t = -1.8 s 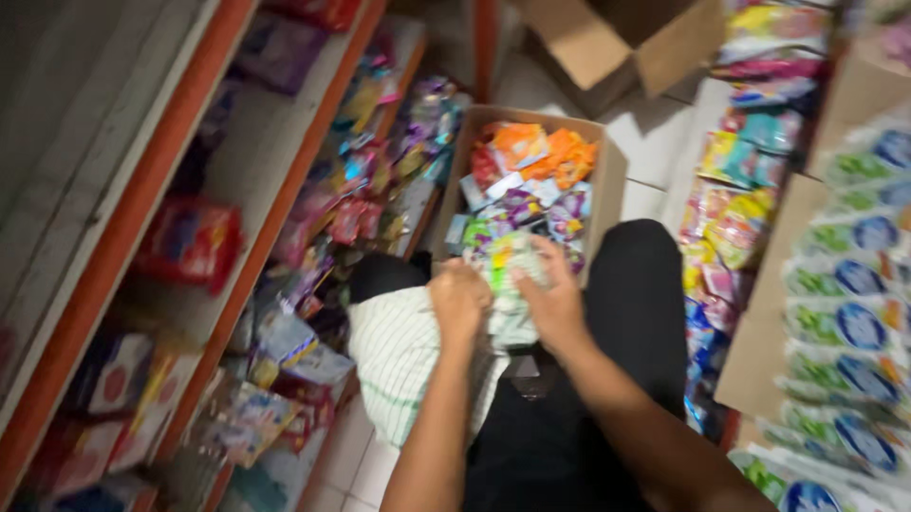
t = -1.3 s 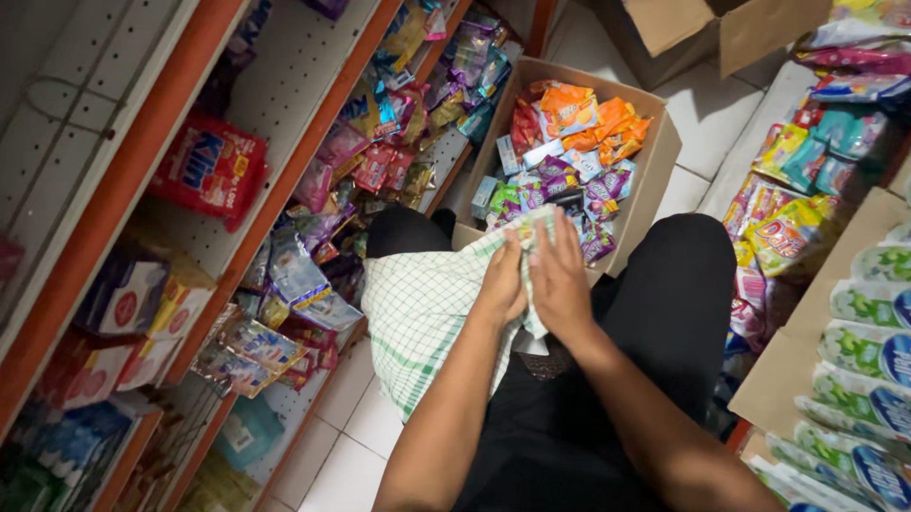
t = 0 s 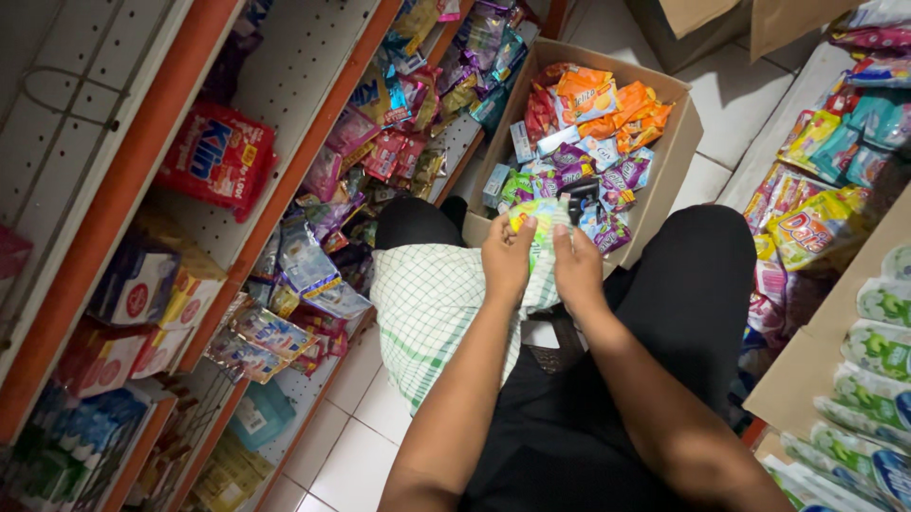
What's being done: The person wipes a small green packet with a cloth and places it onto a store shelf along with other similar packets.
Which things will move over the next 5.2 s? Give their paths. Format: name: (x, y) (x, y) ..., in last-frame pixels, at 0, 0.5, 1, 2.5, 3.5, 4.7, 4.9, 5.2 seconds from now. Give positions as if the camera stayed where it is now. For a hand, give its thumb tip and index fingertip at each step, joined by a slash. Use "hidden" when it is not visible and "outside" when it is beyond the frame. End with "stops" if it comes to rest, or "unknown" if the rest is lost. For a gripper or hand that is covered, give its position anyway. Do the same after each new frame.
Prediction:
small green soap packet: (532, 228) (522, 219) (530, 237) (536, 233) (550, 246) (556, 252) (537, 226) (521, 214)
left hand: (530, 222)/(525, 216) (512, 217)/(536, 210) (513, 218)/(529, 218) (525, 223)/(528, 218) (558, 252)/(562, 224) (557, 266)/(553, 252) (537, 237)/(531, 223) (522, 228)/(521, 210)
right hand: (557, 228)/(547, 238) (529, 248)/(538, 216) (548, 237)/(548, 236) (556, 234)/(546, 240) (566, 232)/(560, 229) (586, 219)/(574, 224) (600, 220)/(578, 221) (546, 240)/(548, 219)

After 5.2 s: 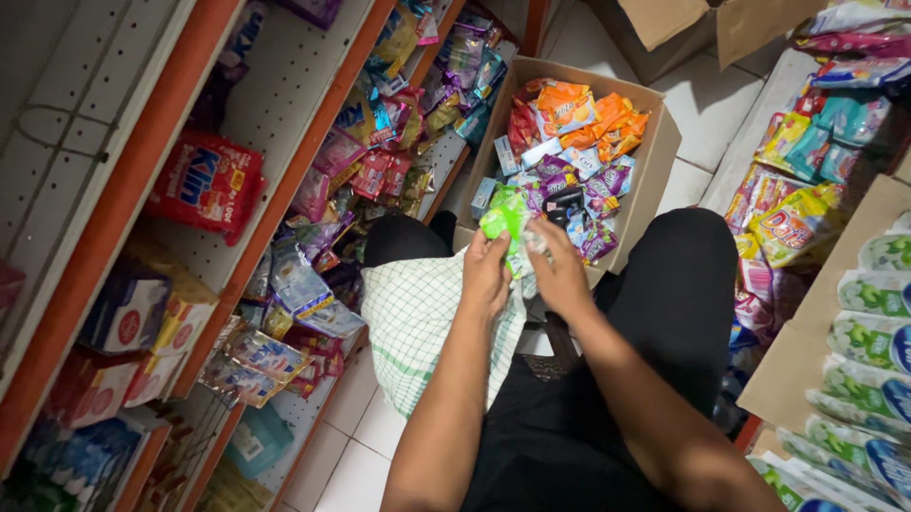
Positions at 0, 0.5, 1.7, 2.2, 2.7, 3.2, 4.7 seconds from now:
small green soap packet: (505, 220) (498, 223) (495, 245) (496, 241) (494, 239) (509, 251) (479, 248)
left hand: (506, 234)/(506, 217) (483, 227)/(487, 209) (494, 231)/(508, 211) (499, 230)/(499, 220) (492, 226)/(493, 214) (514, 236)/(513, 228) (455, 220)/(508, 204)
right hand: (530, 245)/(531, 225) (558, 234)/(549, 246) (518, 258)/(513, 251) (523, 256)/(520, 252) (525, 254)/(523, 258) (537, 246)/(530, 242) (471, 291)/(493, 237)

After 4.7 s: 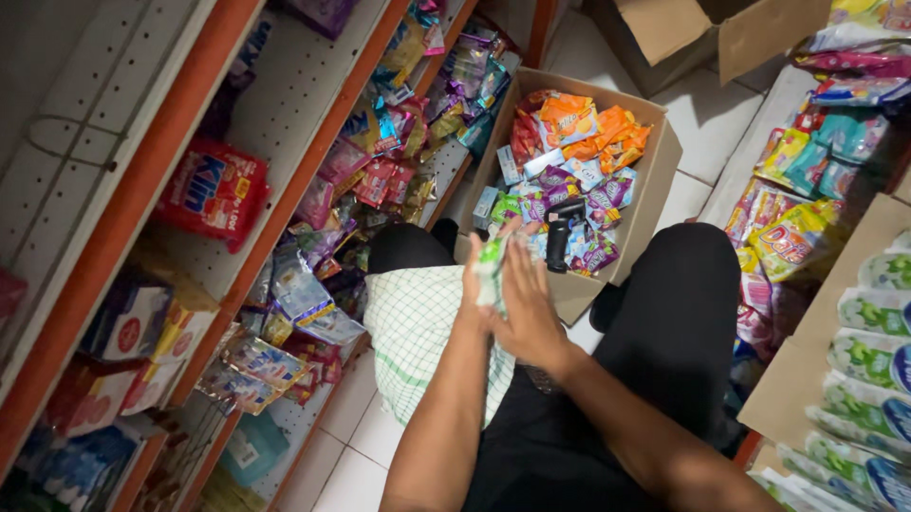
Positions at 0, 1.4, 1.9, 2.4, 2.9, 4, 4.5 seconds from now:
small green soap packet: (491, 260) (472, 247) (488, 239) (484, 230) (475, 228) (477, 230) (481, 247)
black handheld barcode scanner: (561, 223) (561, 223) (566, 210) (543, 255) (513, 266) hidden hidden
left hand: (466, 233)/(518, 216) (432, 215)/(490, 197) (471, 210)/(491, 202) (478, 221)/(484, 212) (469, 233)/(479, 222) (450, 218)/(479, 231) (449, 259)/(454, 270)
right hand: (484, 304)/(505, 250) (555, 247)/(571, 249) (549, 240)/(585, 225) (562, 306)/(554, 299) (532, 307)/(532, 267) (506, 232)/(492, 196) (506, 242)/(498, 230)

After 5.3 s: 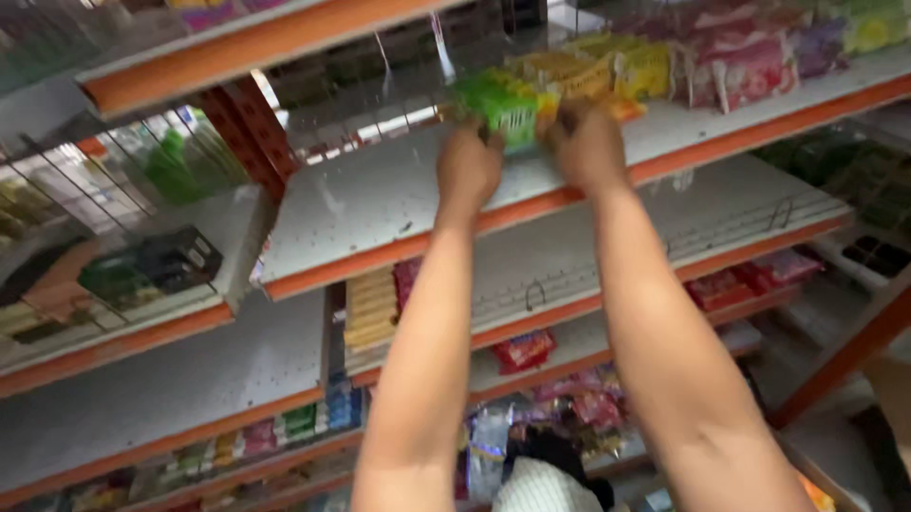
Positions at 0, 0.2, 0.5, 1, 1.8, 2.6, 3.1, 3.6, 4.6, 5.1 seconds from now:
small green soap packet: (515, 121) (517, 139) (520, 137) (513, 139) hidden hidden hidden hidden hidden hidden
white and green checked cloth: (544, 489) (544, 489) (544, 489) (544, 489) (544, 489) (544, 489) (544, 489) outside outside outside
left hand: (503, 140)/(494, 139) (504, 159)/(491, 156) (509, 163)/(485, 148) (501, 157)/(484, 147) (698, 406)/(694, 406) outside/(701, 504) outside (702, 494)/(700, 499) outside outside
right hand: (540, 120)/(549, 119) (546, 148)/(559, 126) (551, 148)/(553, 139) (540, 156)/(548, 124) (711, 475)/(708, 473) outside outside outside outside outside

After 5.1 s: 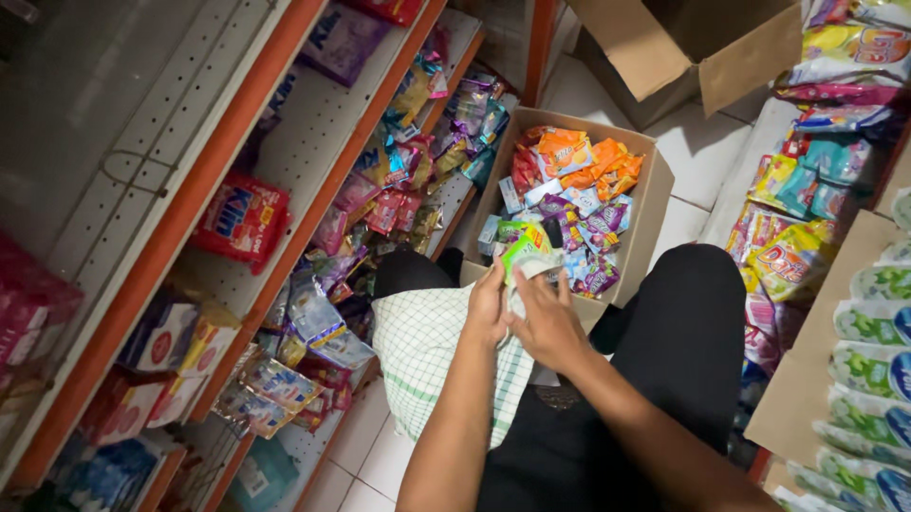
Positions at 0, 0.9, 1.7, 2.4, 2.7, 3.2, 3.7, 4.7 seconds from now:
small green soap packet: (524, 249) (513, 251) (520, 256) (522, 256) (521, 260) (518, 263) (508, 269) (502, 249)
left hand: (497, 256)/(522, 249) (510, 259)/(519, 248) (521, 267)/(528, 249) (505, 257)/(526, 253) (500, 256)/(524, 252) stops
right hand: (505, 314)/(520, 266) (519, 303)/(542, 256) (518, 300)/(537, 257) (507, 311)/(521, 265) (509, 312)/(523, 268) (513, 307)/(534, 262) (500, 308)/(514, 263) (502, 319)/(520, 272)

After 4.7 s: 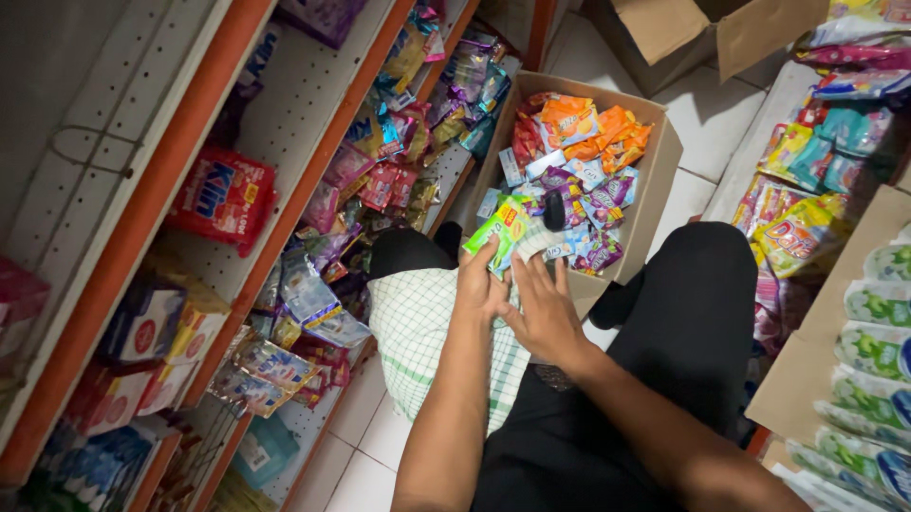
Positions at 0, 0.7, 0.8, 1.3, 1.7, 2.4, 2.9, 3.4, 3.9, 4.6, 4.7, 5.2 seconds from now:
small green soap packet: (500, 233) (505, 237) (507, 238) (513, 237) (506, 242) (524, 251) (532, 249) (507, 239) (515, 248) (514, 251) (509, 243) (512, 250)
left hand: (496, 239)/(505, 226) (480, 236)/(505, 220) (480, 236)/(506, 219) (483, 233)/(517, 215) (505, 242)/(516, 225) (534, 261)/(535, 242) (525, 249)/(505, 235) (493, 247)/(521, 236) (505, 253)/(525, 251) (499, 254)/(521, 247) stops
right hand: (500, 306)/(519, 257) (494, 294)/(512, 250) (500, 298)/(514, 251) (509, 293)/(527, 246) (510, 290)/(527, 244) (548, 267)/(538, 264) (561, 265)/(561, 252) (503, 297)/(505, 268) (517, 294)/(524, 262) (523, 284)/(534, 256) (517, 302)/(527, 266) (551, 276)/(554, 260)

